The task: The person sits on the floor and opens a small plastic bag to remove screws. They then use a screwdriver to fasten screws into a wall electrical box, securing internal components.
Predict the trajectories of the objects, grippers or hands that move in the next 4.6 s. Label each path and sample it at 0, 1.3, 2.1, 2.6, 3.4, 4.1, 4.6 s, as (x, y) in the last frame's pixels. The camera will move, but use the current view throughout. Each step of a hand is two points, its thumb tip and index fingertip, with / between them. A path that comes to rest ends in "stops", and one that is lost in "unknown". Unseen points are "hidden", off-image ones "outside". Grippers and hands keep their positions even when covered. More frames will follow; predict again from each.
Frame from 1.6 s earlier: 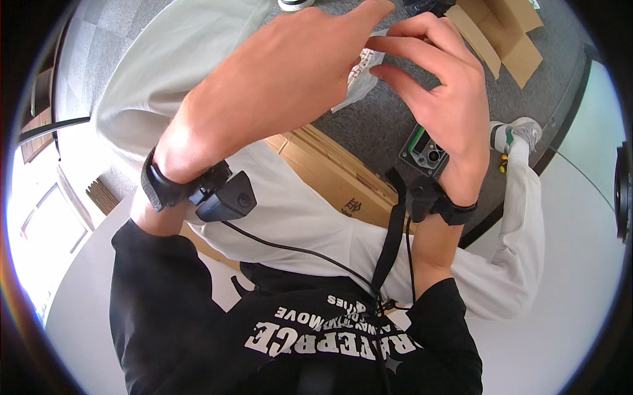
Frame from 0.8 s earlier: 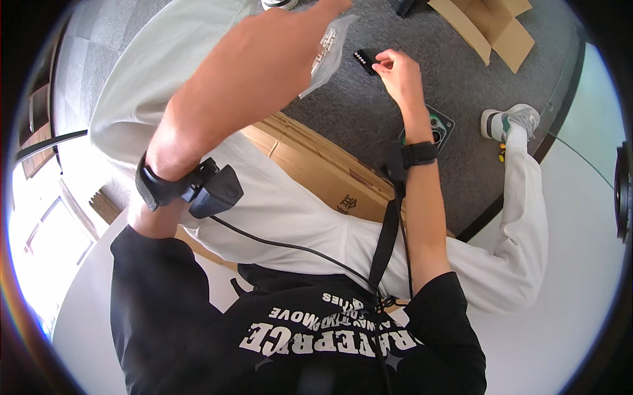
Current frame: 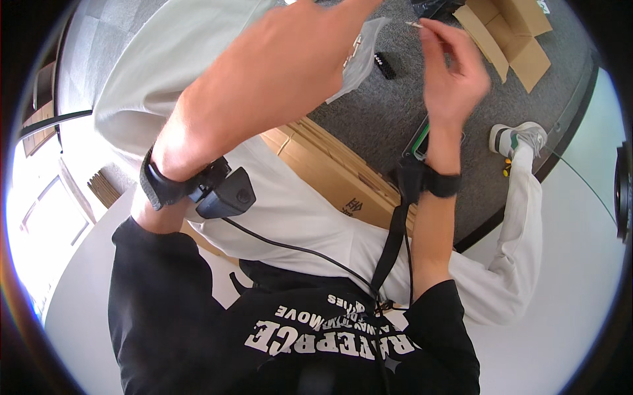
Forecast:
small clear zip bag of metal parts: (360, 57) (343, 66) (341, 70) (344, 83) (326, 62) (334, 71) (339, 75)
small metal pin: hidden hidden (403, 27) (345, 64) hidden hidden hidden
left hand: (331, 51)/outside (310, 60)/(330, 17) (310, 68)/(337, 18) (322, 63)/(342, 15) (301, 49)/(327, 6) (303, 66)/(326, 21) (315, 68)/(344, 14)
right hand: (424, 32)/(425, 23) (383, 67)/(389, 62) (414, 28)/(416, 24) (359, 65)/(355, 56) (386, 66)/(389, 60) (393, 54)/(396, 55) (363, 64)/(357, 55)

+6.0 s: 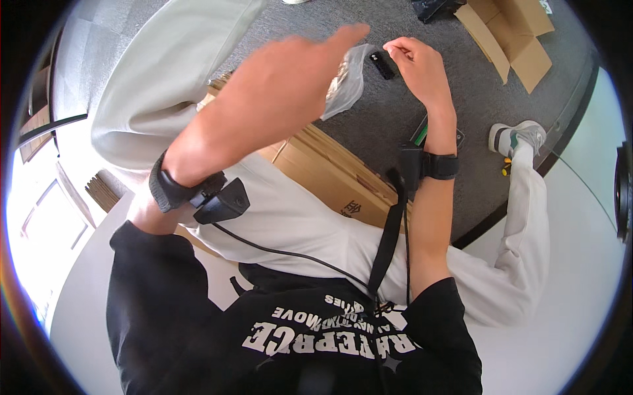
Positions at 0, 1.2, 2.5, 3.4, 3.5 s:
small clear zip bag of metal parts: (346, 81) (329, 75) (323, 66) (329, 67) (335, 64)
left hand: (320, 65)/(360, 30) (304, 61)/(338, 17) (299, 52)/(322, 12) (317, 52)/outside (324, 52)/outside
right hand: (391, 49)/(386, 48) (381, 50)/(386, 47) (378, 58)/(383, 47) (346, 70)/(335, 44) (357, 71)/(347, 42)

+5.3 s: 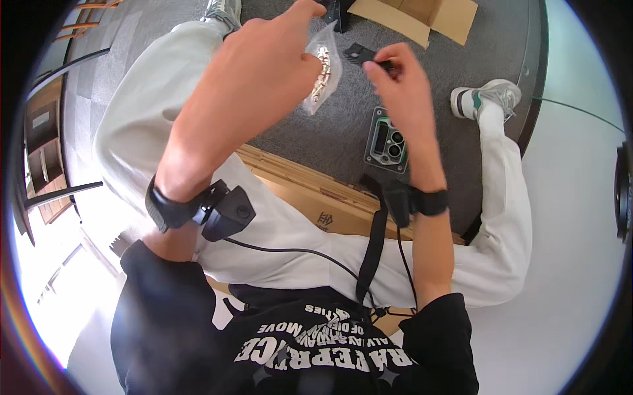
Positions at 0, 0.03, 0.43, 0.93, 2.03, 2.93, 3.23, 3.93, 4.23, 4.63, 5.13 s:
small clear zip bag of metal parts: (323, 69) (327, 68) (350, 91) (354, 119) (381, 57) (457, 86) (451, 78) (455, 107) (455, 107) (447, 105) (438, 94)
small black terminal block: (368, 58) (373, 55) (385, 68) (376, 81) (374, 52) (445, 90) (432, 80) (448, 109) hidden hidden hidden
left hand: (302, 55)/(323, 14) (305, 53)/(326, 13) (326, 51)/(346, 10) (336, 76)/(349, 36) (359, 38)/outside (408, 67)/(404, 49) (405, 43)/(402, 34) (411, 89)/(416, 77) (413, 90)/(422, 78) (414, 88)/(430, 79) (412, 89)/(421, 76)
right hand: (364, 67)/(374, 62) (376, 63)/(385, 59) (400, 89)/(396, 64) (370, 97)/(370, 68) (387, 86)/(402, 83) (511, 97)/(511, 94) (505, 98)/(508, 98) (440, 102)/(450, 91) (443, 101)/(450, 93) (441, 98)/(449, 95) (441, 94)/(453, 92)

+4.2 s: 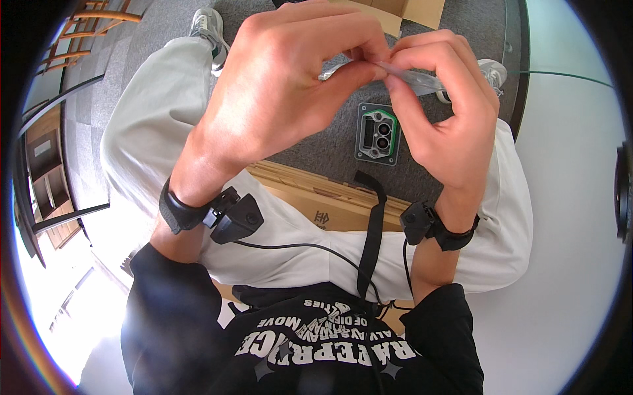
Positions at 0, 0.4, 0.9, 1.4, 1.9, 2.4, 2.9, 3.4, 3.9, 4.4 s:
small clear zip bag of metal parts: (410, 79) (401, 79) (390, 70) (387, 68) (381, 64) (376, 70) (373, 75) (378, 76) (383, 84) (389, 103)
left hand: (365, 71)/(368, 57) (364, 69)/(374, 56) (364, 70)/(367, 55) (354, 60)/(360, 50) (354, 65)/(363, 51) (350, 61)/(359, 52) (347, 65)/(359, 56) (350, 65)/(356, 57) (365, 73)/(364, 67) (371, 99)/(373, 88)
right hand: (401, 77)/(402, 66) (399, 75)/(401, 69) (397, 71)/(404, 64) (396, 67)/(403, 63) (394, 63)/(401, 61) (387, 70)/(397, 67) (383, 73)/(394, 68) (385, 74)/(401, 73) (395, 75)/(405, 75) (397, 92)/(406, 93)

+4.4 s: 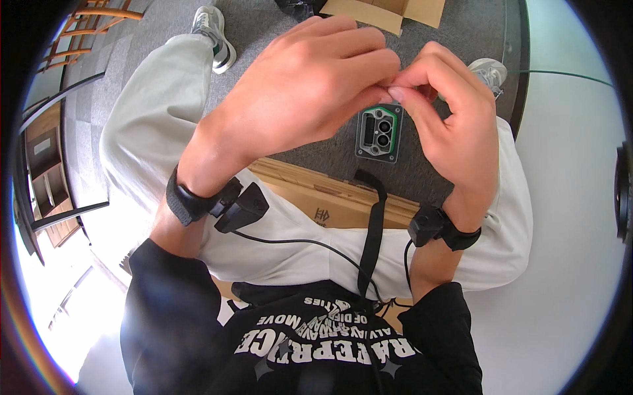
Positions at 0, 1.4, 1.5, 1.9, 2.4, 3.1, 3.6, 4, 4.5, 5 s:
small clear zip bag of metal parts: (392, 97) (412, 115) (396, 94) (385, 110) (369, 95) (385, 105) (386, 83) (358, 103) (340, 130) (305, 149)
small black terminal block: hidden (408, 117) (404, 117) (388, 116) (376, 102) (393, 110) (393, 87) (364, 107) (341, 130) (310, 145)
black plastic bag: (300, 8) (300, 8) (300, 8) (300, 8) (300, 8) outside (291, 39) (300, 108) (301, 116) (323, 129)
left hand: (374, 93)/(376, 81) (366, 126)/(354, 105) (369, 129)/(353, 113) (358, 109)/(340, 91) (309, 71)/(296, 61) outside (262, 34)/(247, 51) (281, 119)/(269, 114) (281, 127)/(282, 103) (309, 150)/(314, 112)
right hand: (400, 87)/(409, 88) (448, 131)/(458, 118) (415, 132)/(422, 110) (413, 109)/(419, 102) (416, 106)/(410, 98) (412, 114)/(400, 105) (412, 93)/(399, 83) (389, 103)/(375, 93) (389, 147)/(365, 132) (344, 155)/(329, 151)

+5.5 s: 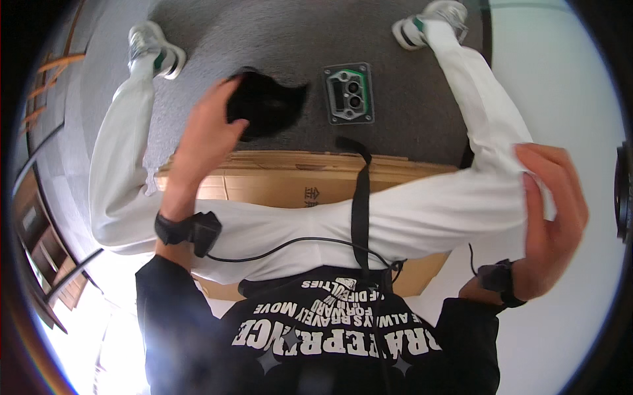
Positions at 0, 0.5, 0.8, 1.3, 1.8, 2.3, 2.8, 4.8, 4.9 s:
black plastic bag: (267, 104) (215, 87) (212, 90) (240, 128) (240, 128) (240, 128) (240, 128) (249, 86) (247, 88)
left hand: (237, 123)/(236, 81) (177, 77)/(167, 76) (173, 86)/(168, 80) (116, 309)/(101, 280) (246, 247)/(253, 247) (186, 183)/(184, 170) (143, 176)/(148, 166) (283, 157)/(283, 118) (280, 160)/(278, 124)
right hand: (526, 178)/(523, 160) (490, 234)/(490, 230) (431, 224)/(430, 216) (451, 198)/(451, 191) (483, 144)/(479, 133) (444, 130)/(438, 117) (342, 45)/(338, 38) (449, 57)/(446, 57) (444, 53)/(442, 53)

